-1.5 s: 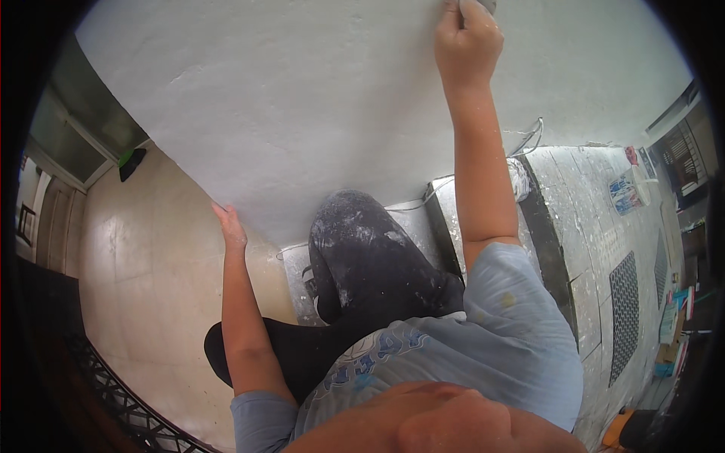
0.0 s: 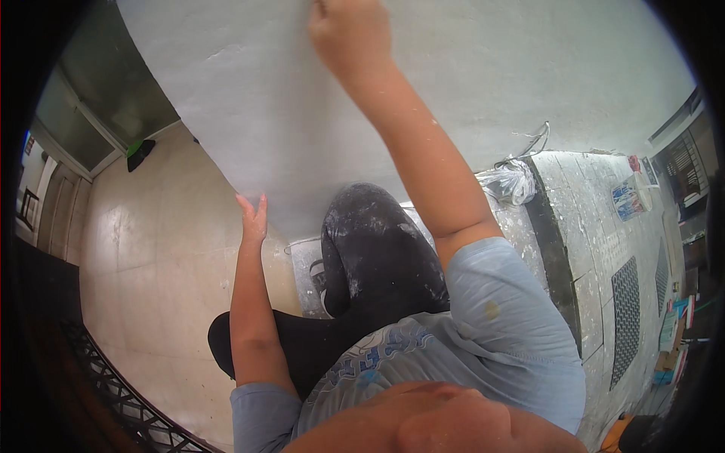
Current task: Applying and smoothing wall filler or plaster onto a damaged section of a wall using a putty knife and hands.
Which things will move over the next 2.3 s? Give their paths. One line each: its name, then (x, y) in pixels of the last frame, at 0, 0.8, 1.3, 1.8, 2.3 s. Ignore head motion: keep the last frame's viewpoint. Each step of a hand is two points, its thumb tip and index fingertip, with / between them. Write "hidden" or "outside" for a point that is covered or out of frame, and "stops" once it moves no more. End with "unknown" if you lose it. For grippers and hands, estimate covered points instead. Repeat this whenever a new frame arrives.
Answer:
small gray putty knife: (321, 6) outside outside outside hidden
left hand: (265, 195)/(239, 190) (267, 202)/(250, 189) (272, 204)/(251, 188) stops

